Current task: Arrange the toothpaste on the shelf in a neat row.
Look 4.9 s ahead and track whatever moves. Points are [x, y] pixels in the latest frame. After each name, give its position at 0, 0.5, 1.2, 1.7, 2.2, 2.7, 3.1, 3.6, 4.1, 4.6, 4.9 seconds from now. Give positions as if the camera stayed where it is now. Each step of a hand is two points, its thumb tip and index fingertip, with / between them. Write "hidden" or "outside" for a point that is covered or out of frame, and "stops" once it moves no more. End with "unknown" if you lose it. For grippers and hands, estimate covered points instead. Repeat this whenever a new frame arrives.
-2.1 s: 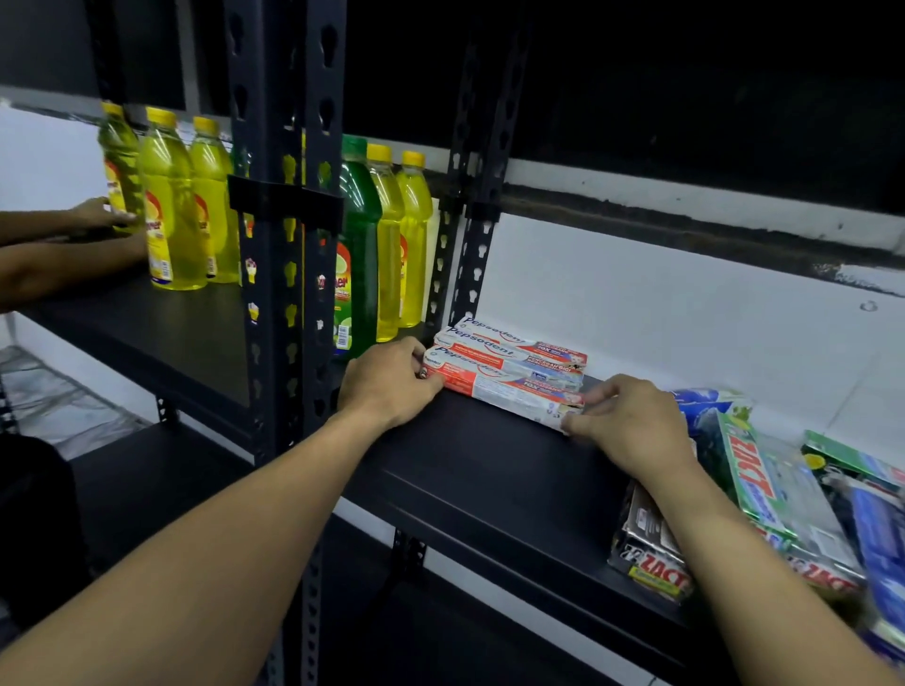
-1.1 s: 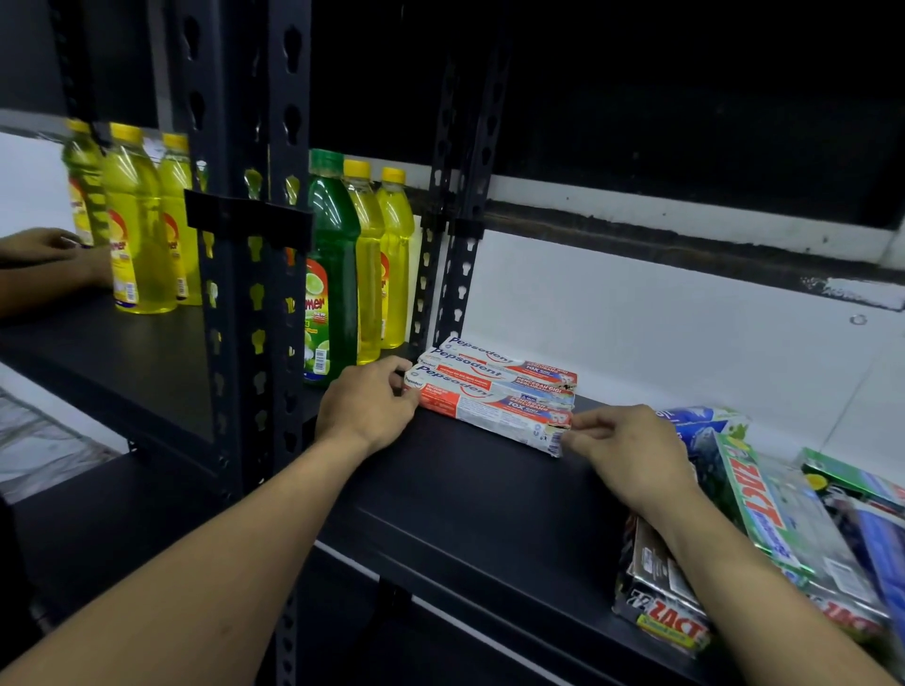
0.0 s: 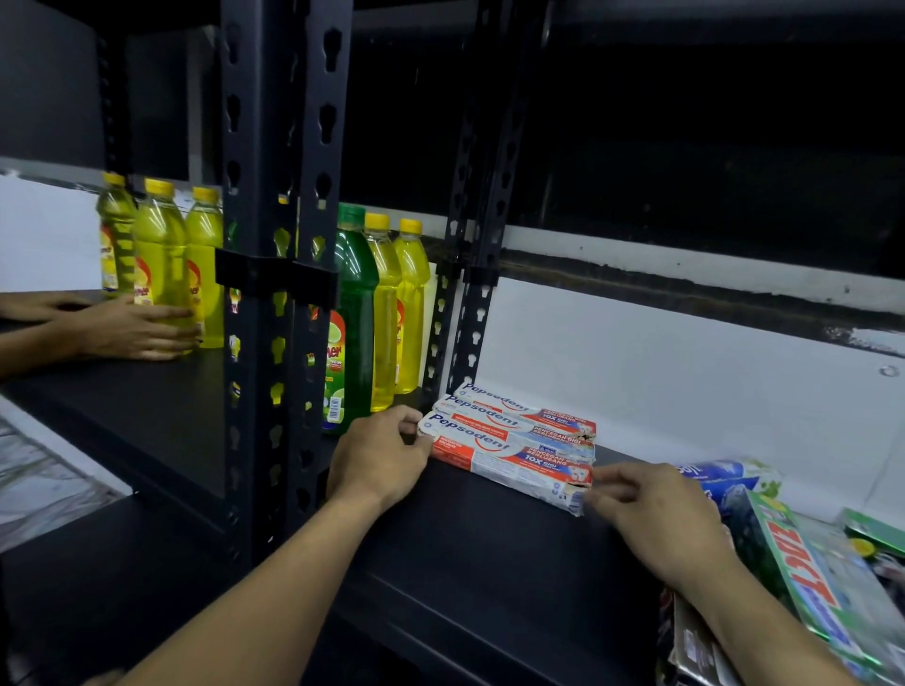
white and red Pepsodent toothpaste box: hidden hidden hidden hidden outside outside hidden [709, 550] [509, 545] [511, 603] [520, 615]
left hand: [429, 430]/[421, 413] [431, 427]/[424, 412] [477, 448]/[472, 420] outside outside outside outside [633, 541]/[585, 462] [461, 540]/[414, 517] [463, 579]/[470, 573] [484, 649]/[495, 615]
right hand: [586, 492]/[583, 481] [587, 493]/[582, 471] [666, 501]/[650, 464] outside outside unknown

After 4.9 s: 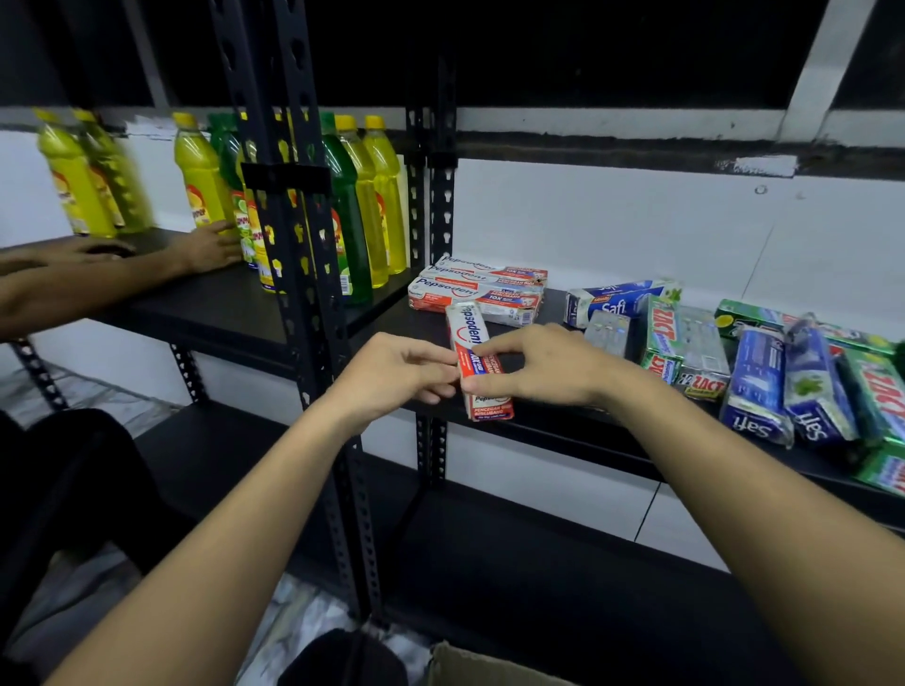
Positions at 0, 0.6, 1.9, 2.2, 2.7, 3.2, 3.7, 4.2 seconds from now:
white and red Pepsodent toothpaste box: [478, 361] [464, 343] [466, 315] stops
left hand: [457, 374]/[464, 362] [431, 340]/[404, 309] [417, 297]/[397, 290] stops
right hand: [462, 380]/[470, 348] [511, 359]/[514, 326] [514, 326]/[539, 329] [521, 329]/[537, 326] [532, 324]/[537, 321] stops

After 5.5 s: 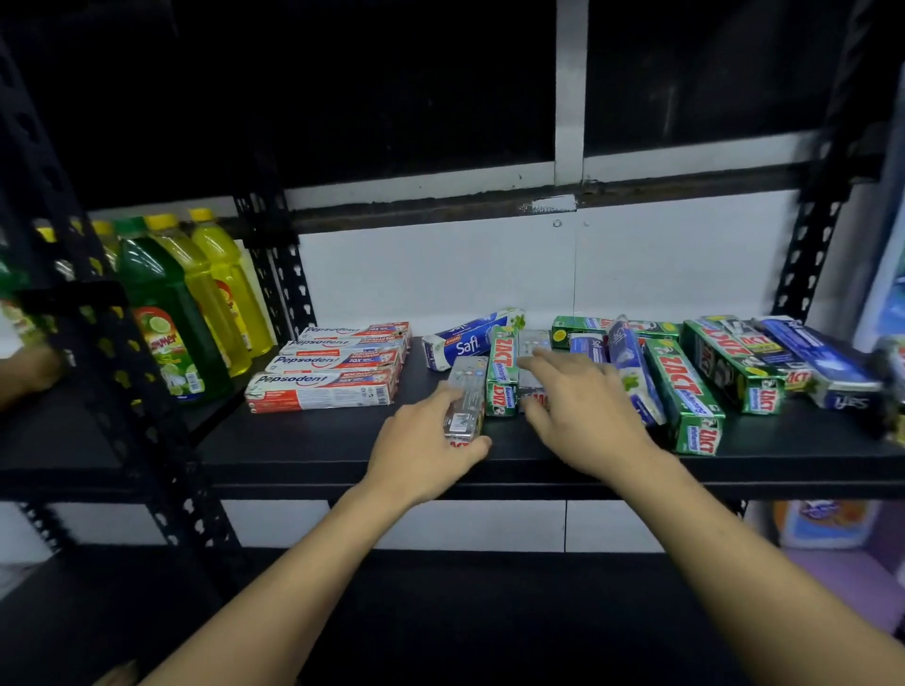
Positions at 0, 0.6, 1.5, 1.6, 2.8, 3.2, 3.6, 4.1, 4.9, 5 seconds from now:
black and silver Zact toothpaste box: [465, 396] [437, 416] [419, 418] stops
left hand: [489, 433]/[465, 382] [391, 442]/[417, 410] [343, 377]/[341, 361] stops
right hand: [528, 395]/[521, 355] [512, 401]/[506, 372] [465, 338]/[457, 327] [465, 337]/[458, 325] [475, 345]/[472, 321] [485, 338]/[480, 315] [480, 335]/[476, 313] [480, 337]/[479, 315] [503, 344]/[498, 318] [510, 360]/[510, 333]

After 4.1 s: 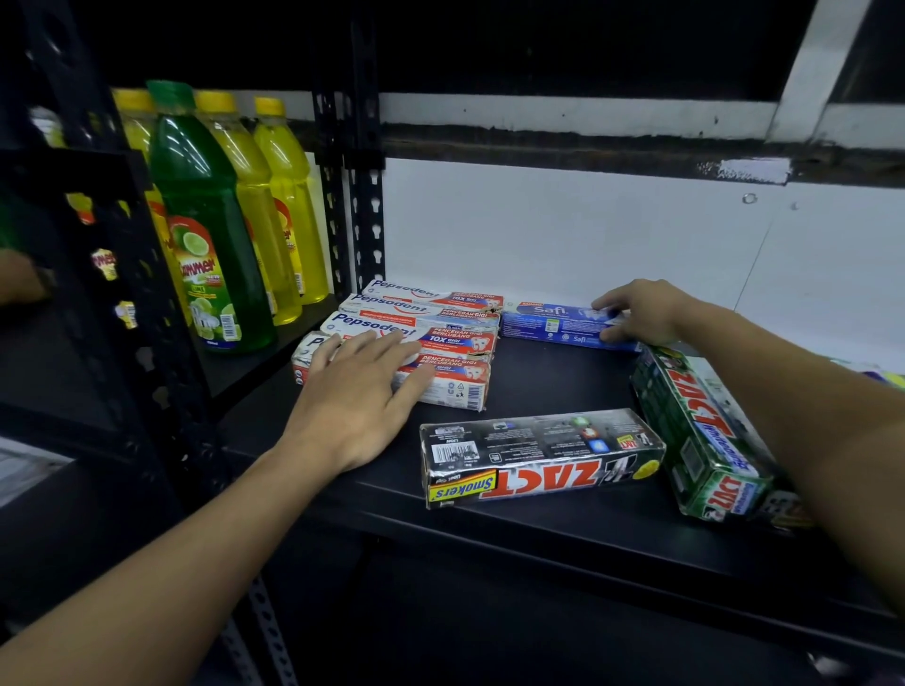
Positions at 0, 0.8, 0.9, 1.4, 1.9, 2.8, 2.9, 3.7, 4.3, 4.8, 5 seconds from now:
black and silver Zact toothpaste box: [540, 457] [540, 457] [540, 457] [535, 452] [625, 376] outside outside outside stops
green Zact toothpaste box: [699, 431] [699, 431] [699, 431] [699, 431] [810, 429] outside outside outside stops
blue Safi toothpaste box: [904, 489] [904, 489] [904, 489] [904, 489] [904, 489] [904, 489] [904, 489] [904, 489] [822, 553] [619, 507] [574, 506]
left hand: [432, 364]/[421, 339] [433, 366]/[419, 341] [429, 367]/[418, 341] [500, 487]/[494, 422] [668, 442]/[641, 357] outside outside outside outside [607, 631]/[570, 451] [534, 609]/[502, 481]
right hand: [600, 336]/[598, 305] [676, 366]/[664, 323] [709, 402]/[697, 353] [737, 565]/[778, 516] outside outside outside outside outside [734, 588]/[728, 441] [777, 537]/[723, 429]

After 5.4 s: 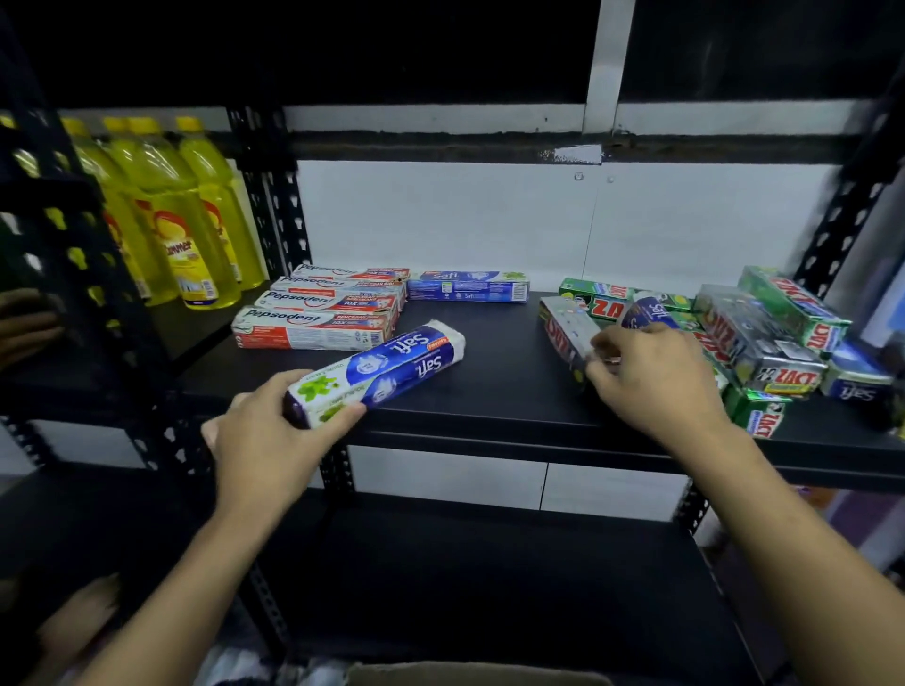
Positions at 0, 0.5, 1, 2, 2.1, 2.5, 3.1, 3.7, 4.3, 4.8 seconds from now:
blue Safi toothpaste box: [375, 375] [483, 363] [475, 332] [463, 301] [461, 300] [460, 298] [460, 296] stops
black and silver Zact toothpaste box: [571, 335] [590, 338] stops
left hand: [364, 403]/[317, 377] [488, 424]/[489, 384] [363, 326]/[341, 296] [367, 326]/[346, 301] [367, 327]/[346, 302] [367, 328]/[346, 303] [366, 328]/[346, 303] [365, 329]/[345, 305] [364, 328]/[347, 305] [490, 358]/[482, 325]
right hand: [596, 353]/[604, 349] [495, 378]/[507, 374] [532, 362]/[526, 343] [496, 300]/[499, 290] [494, 299]/[499, 289] [491, 303]/[500, 291] [502, 302]/[504, 294] [500, 302]/[501, 293] [514, 327]/[514, 309] [657, 397]/[661, 366]

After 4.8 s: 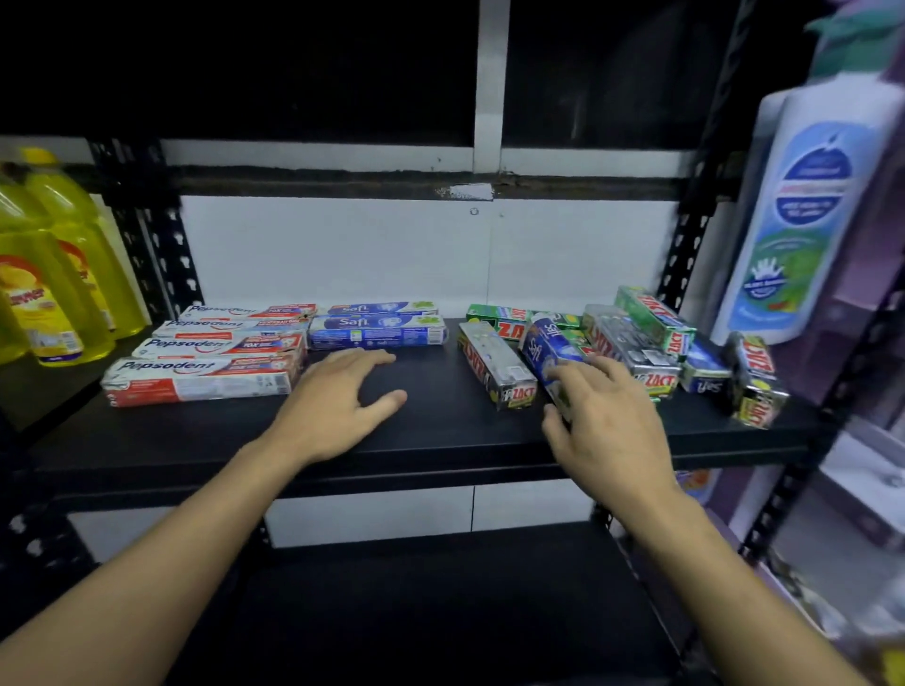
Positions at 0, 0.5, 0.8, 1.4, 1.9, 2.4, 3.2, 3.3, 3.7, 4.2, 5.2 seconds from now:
black and silver Zact toothpaste box: [496, 362] [496, 362] [496, 362] [496, 362] [496, 362] [485, 353] [530, 358] stops
blue Safi toothpaste box: [552, 354] [563, 376] [587, 407] [588, 386] [449, 395] [378, 412] [417, 393] [404, 391] [394, 369] [377, 349] [381, 348]
left hand: [402, 392]/[392, 358] [436, 402]/[416, 375] [436, 403]/[416, 377] [436, 402]/[414, 377] [413, 416]/[389, 336] [352, 424]/[336, 373] [391, 398]/[368, 350] [356, 372]/[329, 330] [303, 362]/[268, 333] [307, 372]/[285, 343] [330, 393]/[318, 355]
right hand: [555, 412]/[556, 382] [574, 440]/[573, 404] [593, 450]/[617, 410] [614, 421]/[637, 387] [507, 400]/[506, 373] [485, 392]/[478, 378] [448, 402]/[463, 358] [433, 403]/[452, 357] [418, 370]/[440, 345] [399, 359]/[425, 331] [420, 353]/[439, 335]

